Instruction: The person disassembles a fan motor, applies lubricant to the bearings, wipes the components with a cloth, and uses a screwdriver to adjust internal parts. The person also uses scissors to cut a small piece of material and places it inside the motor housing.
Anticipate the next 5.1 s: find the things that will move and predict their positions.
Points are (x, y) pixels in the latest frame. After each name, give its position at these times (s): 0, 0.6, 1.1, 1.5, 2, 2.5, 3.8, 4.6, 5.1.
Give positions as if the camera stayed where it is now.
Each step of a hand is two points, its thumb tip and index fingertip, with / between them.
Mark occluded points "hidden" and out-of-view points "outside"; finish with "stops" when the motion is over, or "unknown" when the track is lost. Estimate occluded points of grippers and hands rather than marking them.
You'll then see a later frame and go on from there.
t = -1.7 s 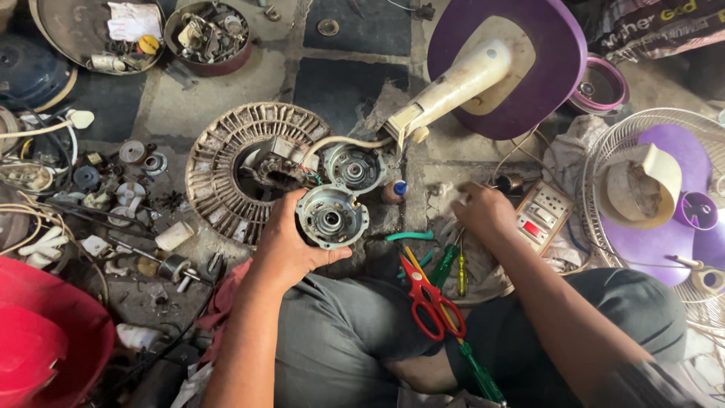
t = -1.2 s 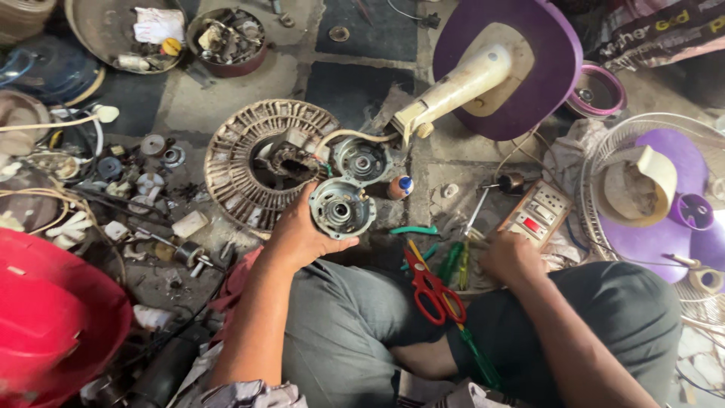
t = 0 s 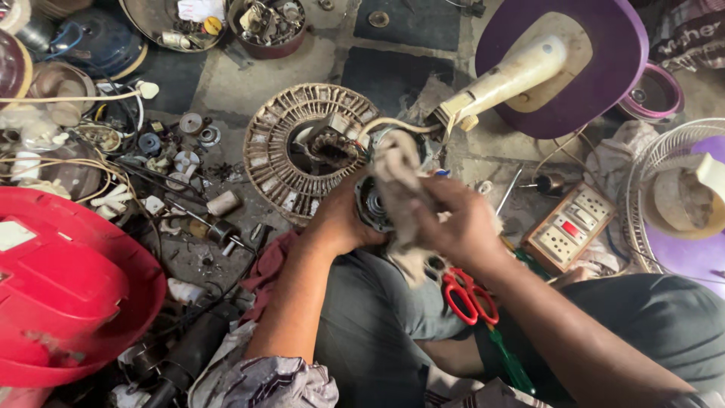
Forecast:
silver motor end cover: (375, 202) (375, 214) (376, 210) (379, 212) (389, 207) (376, 207) (390, 207) (385, 210) (381, 208)
beige wiping cloth: (402, 204) (418, 198) (397, 197) (446, 213) (446, 253) (419, 240) (450, 225) (468, 242) (434, 270)
left hand: (391, 239)/(380, 169) (398, 239)/(386, 184) (390, 238)/(383, 174) (393, 237)/(382, 172) (391, 245)/(380, 176) (389, 241)/(378, 176) (391, 241)/(386, 176) (388, 241)/(380, 176) (380, 246)/(379, 178)
right hand: (413, 207)/(416, 182) (391, 221)/(394, 215) (392, 203)/(395, 178) (375, 204)/(384, 205) (419, 241)/(413, 229) (401, 190)/(405, 179) (417, 228)/(418, 214) (491, 193)/(479, 190) (401, 253)/(373, 224)

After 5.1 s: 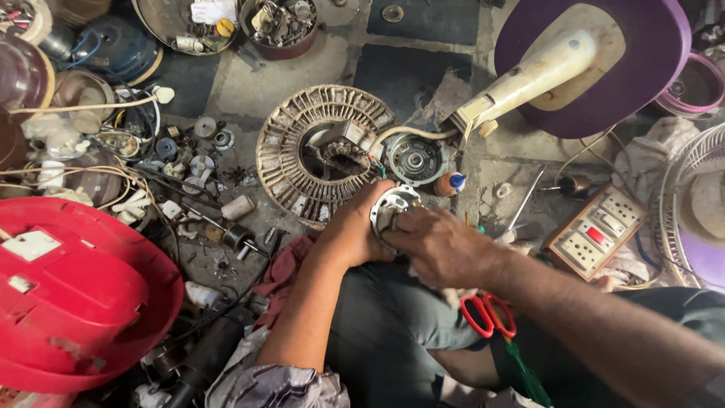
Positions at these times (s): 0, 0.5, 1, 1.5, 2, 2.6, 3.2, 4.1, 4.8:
beige wiping cloth: (447, 283) (443, 294) (413, 290) (446, 281) (428, 298) (435, 292) (554, 323) (524, 302) (524, 302)
small yellow screwdriver: hidden hidden hidden hidden hidden hidden hidden (462, 253) (432, 220)
left hand: (392, 254)/(392, 185) (397, 253)/(393, 183) (388, 237)/(393, 186) (403, 253)/(398, 183) (396, 252)/(395, 184) (396, 254)/(397, 190) (399, 250)/(391, 184) (399, 249)/(390, 185) (395, 255)/(389, 183)
right hand: (413, 265)/(385, 235) (433, 239)/(418, 205) (388, 236)/(387, 236) (445, 234)/(434, 233) (400, 238)/(388, 214) (409, 245)/(399, 236) (525, 275)/(505, 252) (455, 234)/(467, 240) (444, 233)/(438, 213)

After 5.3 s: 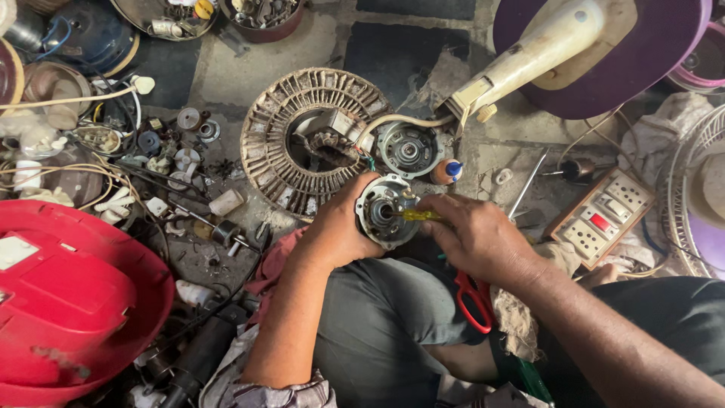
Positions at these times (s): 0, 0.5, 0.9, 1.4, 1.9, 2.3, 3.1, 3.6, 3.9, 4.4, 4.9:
small yellow screwdriver: (417, 214) (401, 202) (420, 214) (577, 226) (539, 212) (541, 219) (522, 171) (513, 201) (516, 199) (508, 192) (508, 192)
red-handled scissors: (471, 297) (471, 297) (471, 297) (471, 297) (471, 297) (471, 297) (471, 297) (471, 297) (471, 297) (478, 294) (545, 317)
small white felt piece: (503, 176) (503, 176) (503, 176) (503, 176) (503, 176) (503, 176) (501, 183) (479, 218) (472, 215) (461, 210) (499, 200)
left hand: (389, 247)/(379, 173) (385, 252)/(379, 178) (390, 246)/(379, 173) (388, 245)/(376, 173) (392, 247)/(382, 179) (394, 246)/(382, 179) (490, 295)/(513, 269) (483, 209)/(481, 211) (462, 205)/(459, 197) (468, 203)/(468, 193) (505, 199)/(502, 187)
right hand: (428, 229)/(417, 204) (398, 214)/(397, 195) (426, 224)/(425, 202) (606, 207)/(601, 219) (542, 222)/(537, 207) (522, 222)/(523, 214) (496, 172)/(509, 161) (477, 210)/(481, 211) (490, 185)/(508, 172) (474, 309)/(485, 290) (561, 353)/(531, 346)

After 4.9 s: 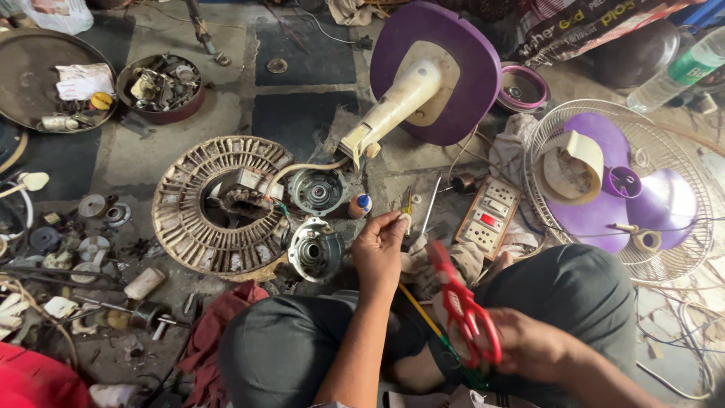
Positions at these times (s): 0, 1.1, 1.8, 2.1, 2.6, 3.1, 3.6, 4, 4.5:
red-handled scissors: (459, 304) (448, 290) (469, 279) (569, 253) (483, 253) (443, 282) (467, 193) (466, 193) (443, 292)
small white felt piece: (404, 219) (403, 219) (403, 222) (403, 224) (403, 226) (396, 222) (424, 231) (431, 234) (401, 220)
left hand: (404, 215)/(400, 206) (403, 221)/(401, 220) (393, 219)/(394, 216) (391, 219)/(384, 201) (397, 223)/(389, 207) (383, 220)/(373, 211) (422, 236)/(412, 216) (424, 236)/(423, 234) (392, 221)/(392, 221)
right hand: (477, 331)/(457, 335) (453, 305)/(444, 323) (464, 328)/(440, 296) (521, 297)/(501, 248) (465, 281)/(466, 273) (441, 307)/(440, 295) (437, 232)/(444, 216) (439, 232)/(445, 211) (436, 314)/(437, 322)

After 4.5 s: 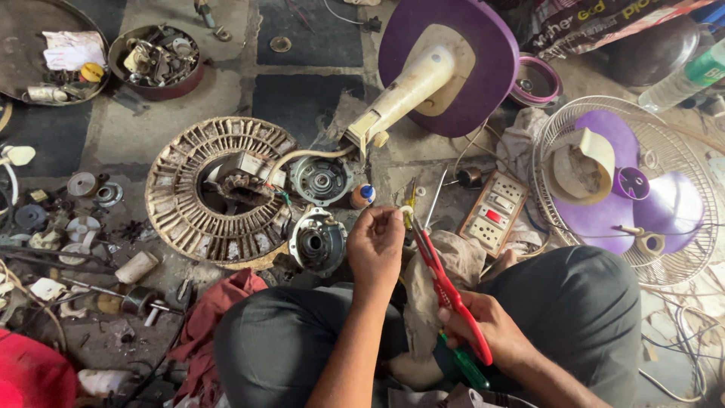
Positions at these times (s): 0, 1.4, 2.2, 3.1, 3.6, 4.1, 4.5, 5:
red-handled scissors: (446, 289) (473, 231) (460, 192) (438, 279) stops
small white felt piece: (407, 213) (422, 232) (429, 227) (404, 212) (404, 216) (403, 217) (400, 222) (403, 223)
left hand: (398, 215)/(398, 214) (405, 219)/(409, 209) (424, 226)/(425, 216) (398, 217)/(400, 214) (400, 221)/(399, 221) stops
right hand: (439, 312)/(439, 319) (436, 257)/(448, 227) (436, 237)/(442, 214) (439, 303)/(437, 317) (431, 303)/(431, 314) (429, 305)/(430, 312) (433, 305)/(433, 319) (437, 300)/(437, 324)

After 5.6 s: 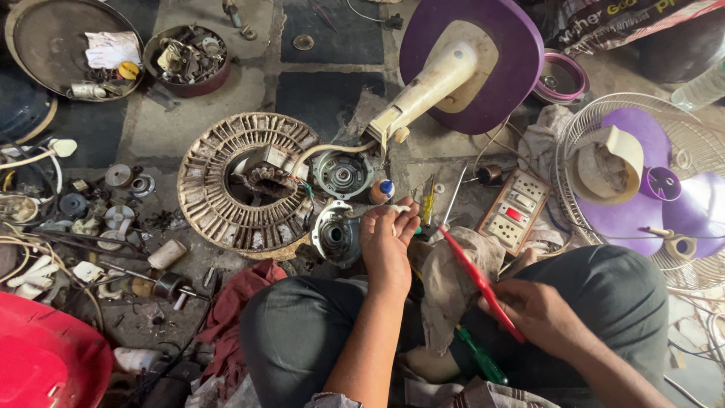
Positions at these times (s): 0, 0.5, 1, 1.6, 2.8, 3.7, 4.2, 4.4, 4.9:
small yellow screwdriver: (428, 204) (428, 204) (428, 204) (428, 204) (428, 204) (426, 202) (406, 215) (398, 221) (376, 235)
red-handled scissors: (478, 281) (460, 240) (461, 256) stops
small white felt piece: (400, 209) (436, 230) (376, 229) hidden hidden hidden hidden hidden hidden
left hand: (389, 210)/(389, 206) (423, 230)/(425, 224) (293, 235)/(307, 227) (320, 223)/(309, 234) (319, 220)/(311, 232) (318, 220)/(308, 228) (307, 214)/(306, 229) (308, 212)/(307, 226) (306, 211)/(306, 223)
right hand: (485, 303)/(487, 297) (443, 239)/(440, 219) (383, 236)/(383, 227) (340, 232)/(351, 232) (355, 239)/(351, 227) (430, 209)/(416, 198) (439, 190)/(441, 166) (433, 199)/(437, 191) (388, 268)/(380, 251)

